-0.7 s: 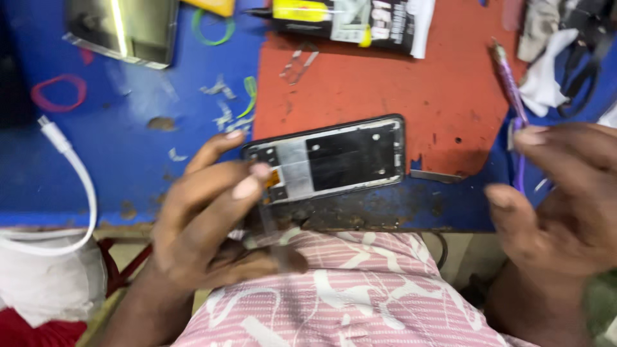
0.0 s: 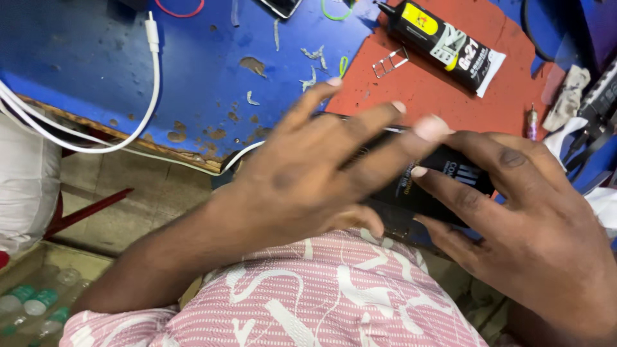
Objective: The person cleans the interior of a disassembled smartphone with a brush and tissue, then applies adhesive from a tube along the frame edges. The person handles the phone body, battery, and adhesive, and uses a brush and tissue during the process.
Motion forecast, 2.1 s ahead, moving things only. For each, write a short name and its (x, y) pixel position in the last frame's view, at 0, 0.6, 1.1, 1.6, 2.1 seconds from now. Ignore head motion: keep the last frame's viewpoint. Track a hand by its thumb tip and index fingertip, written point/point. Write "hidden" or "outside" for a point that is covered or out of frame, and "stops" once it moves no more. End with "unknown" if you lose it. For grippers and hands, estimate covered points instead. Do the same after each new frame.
black phone display panel with printed film: (416, 175) (386, 154) (382, 150) (376, 150) (372, 152)
left hand: (376, 228)/(425, 127) (330, 201)/(334, 155) (331, 194)/(334, 147) (326, 193)/(330, 147) (332, 185)/(333, 142)
right hand: (431, 225)/(427, 172) (419, 206)/(401, 158) (413, 200)/(397, 153) (403, 199)/(394, 151) (387, 215)/(387, 161)

